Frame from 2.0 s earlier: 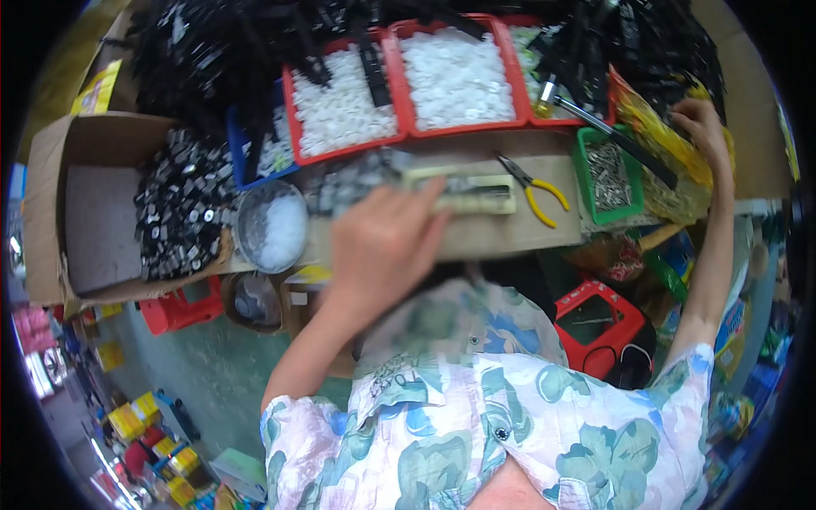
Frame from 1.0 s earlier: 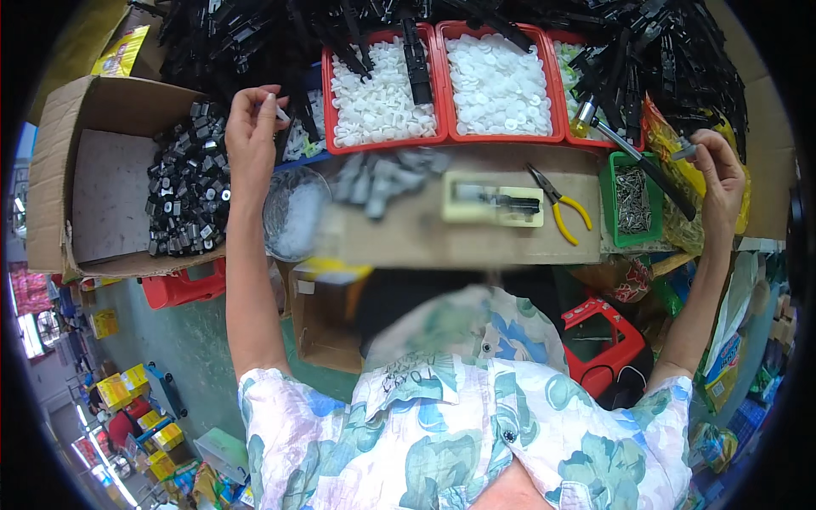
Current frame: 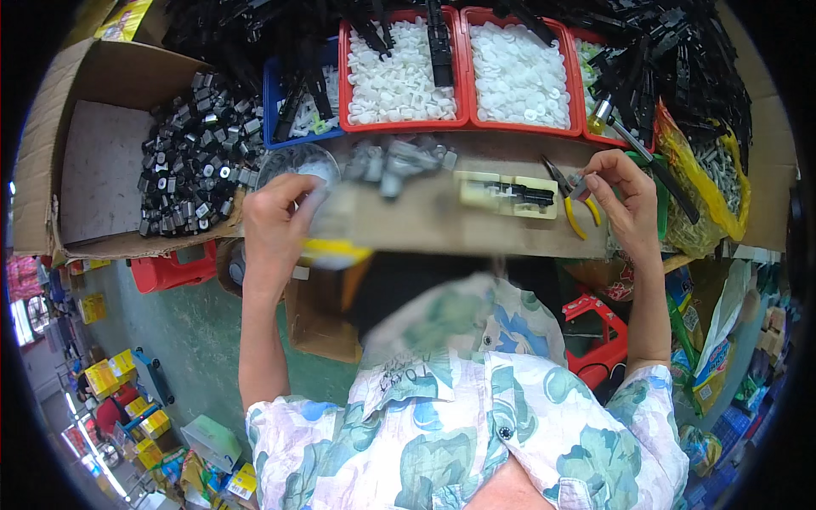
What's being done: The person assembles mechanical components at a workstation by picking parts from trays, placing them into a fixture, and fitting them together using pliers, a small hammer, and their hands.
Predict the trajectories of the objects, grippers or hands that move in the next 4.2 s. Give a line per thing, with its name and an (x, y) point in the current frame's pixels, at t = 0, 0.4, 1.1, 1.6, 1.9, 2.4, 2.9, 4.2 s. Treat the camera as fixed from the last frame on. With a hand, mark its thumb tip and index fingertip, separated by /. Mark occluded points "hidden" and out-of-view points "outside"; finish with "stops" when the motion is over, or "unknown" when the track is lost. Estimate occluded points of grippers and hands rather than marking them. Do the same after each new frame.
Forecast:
small white plastic piece: (319, 189) (314, 194) (448, 186) (470, 180) (497, 182) (509, 188) hidden hidden
small grey cylinder part: (580, 190) (554, 196) (501, 177) (522, 185) (534, 187) (539, 193) (538, 188) (547, 189)
left hand: (317, 196)/(316, 187) (316, 206)/(315, 193) (425, 191)/(419, 177) (450, 186)/(447, 174) (479, 190)/(473, 178) (488, 204)/(490, 183) (491, 201)/(493, 179) (510, 190)/(514, 174)
right hand: (586, 177)/(587, 171) (563, 188)/(562, 181) (516, 187)/(518, 174) (531, 197)/(529, 186) (542, 191)/(532, 185) (547, 191)/(544, 189) (551, 188)/(549, 191) (631, 96)/(636, 92)

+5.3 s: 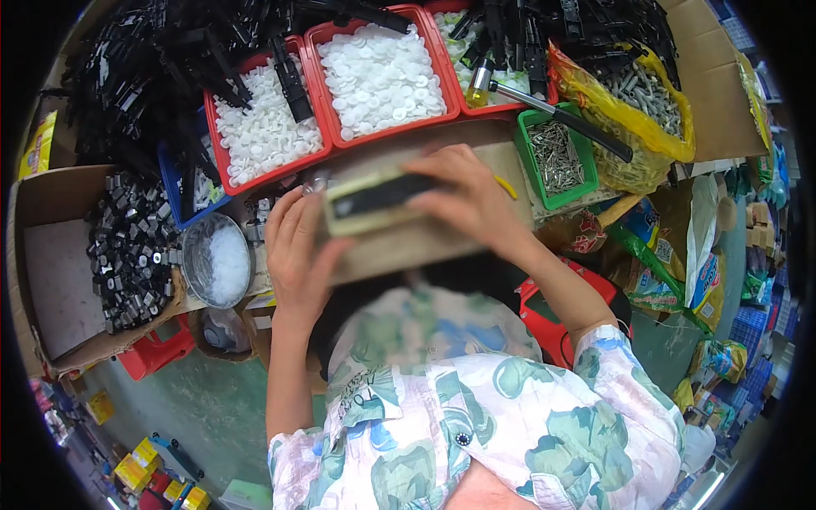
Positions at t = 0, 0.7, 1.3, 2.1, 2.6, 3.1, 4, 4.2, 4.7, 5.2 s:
small hammer with yellow tip: (553, 111) (553, 111) (549, 107) (537, 190) (490, 196) (429, 192) (488, 178) (543, 108) (555, 113) (555, 113)
black housing with mechanism: hidden hidden hidden hidden hidden hidden hidden hidden (372, 198) (367, 221)
black plastic housing cover: (386, 195) (394, 193) (419, 183) (425, 181) (424, 181) (374, 195) (422, 183) (430, 181) (368, 201) (365, 225)
left hand: (348, 240)/(320, 187) (372, 243)/(351, 192) (427, 256)/(390, 180) (438, 256)/(397, 177) (438, 253)/(397, 178) (438, 266)/(417, 215) (405, 232)/(394, 195) (402, 210)/(399, 175) (388, 215)/(383, 180) (390, 224)/(382, 199)
right hand: (417, 210)/(413, 179) (423, 213)/(417, 170) (526, 98)/(533, 90) (512, 203)/(510, 178) (493, 212)/(487, 182) (442, 213)/(424, 173) (484, 179)/(478, 154) (519, 104)/(519, 83) (488, 198)/(494, 179) (504, 206)/(497, 196)

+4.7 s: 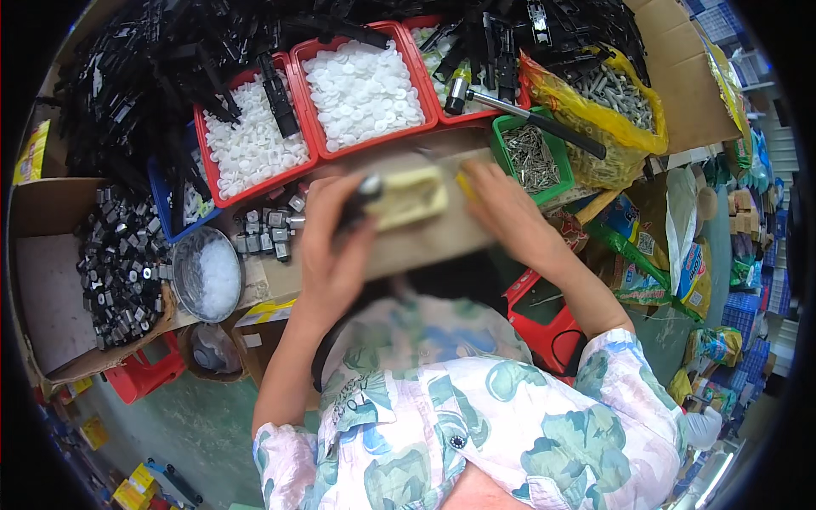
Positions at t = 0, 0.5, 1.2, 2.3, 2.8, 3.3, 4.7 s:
yellow-handled pliers: (467, 185) (478, 194) (452, 252) (444, 182) (451, 184) stops
cream assembly fixture: (395, 200) (395, 200) (395, 200) (395, 200) (395, 200) (395, 200) (367, 208)
black housing with mechanism: (357, 207) (354, 229) (394, 258) hidden hidden hidden hidden
black plastic housing cover: (353, 210) (351, 233) (391, 261) hidden hidden hidden hidden
black plastic housing half: (358, 33) (358, 33) (358, 33) (358, 33) (350, 28) (381, 187) (365, 204)
small silver motor: hidden hidden hidden hidden hidden (298, 248) (311, 236)
left hand: (373, 223)/(367, 189) (375, 231)/(366, 208) (401, 267)/(412, 276) (292, 270)/(277, 259) (302, 263)/(294, 249) (314, 258)/(301, 237) (306, 242)/(309, 233)
right hand: (468, 203)/(472, 185) (483, 210)/(477, 201) (460, 261)/(456, 253) (458, 199)/(459, 176) (358, 37)/(361, 29) (414, 209)/(403, 203) (395, 224)/(389, 214)

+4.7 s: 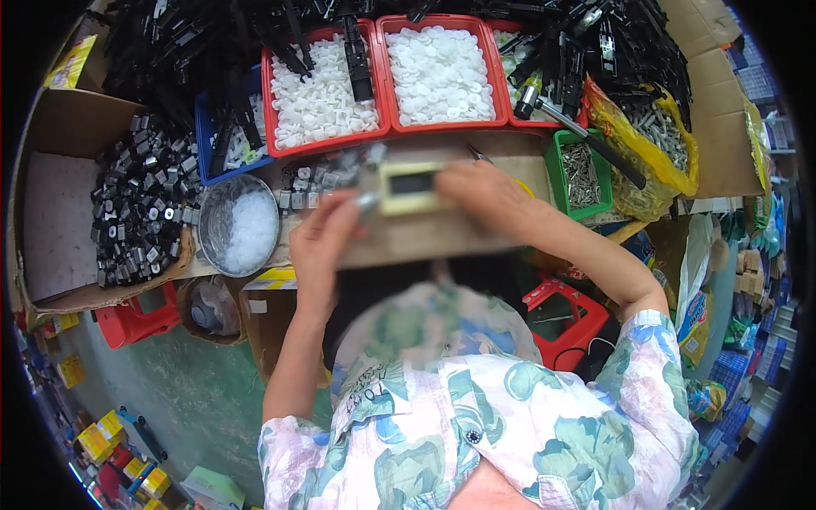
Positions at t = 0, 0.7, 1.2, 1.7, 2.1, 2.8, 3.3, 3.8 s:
cream assembly fixture: (427, 187) (428, 183) (450, 186) stops
black plastic housing half: (423, 184) (429, 184) (449, 183) stops
small silver motor: (366, 203) (393, 183) (412, 186) (404, 187) (404, 187) (404, 187) hidden hidden
white plastic gear: hidden hidden hidden hidden (313, 103) (381, 142) (432, 171) (438, 176)
small metal pin: hidden hidden hidden hidden (579, 179) (489, 166) (452, 170) (451, 173)
left hand: (355, 209)/(358, 202) (396, 191)/(390, 184) (396, 193)/(391, 188) (324, 112)/(318, 101) (315, 104)/(308, 98) (365, 128)/(368, 130) (415, 170)/(418, 164) (421, 185)/(421, 175)
right hand: (446, 210)/(443, 199) (412, 206)/(416, 189) (544, 173)/(546, 167) (569, 183)/(572, 178) (580, 177)/(583, 175) (487, 169)/(494, 163) (457, 181)/(470, 181) (460, 183)/(467, 176)

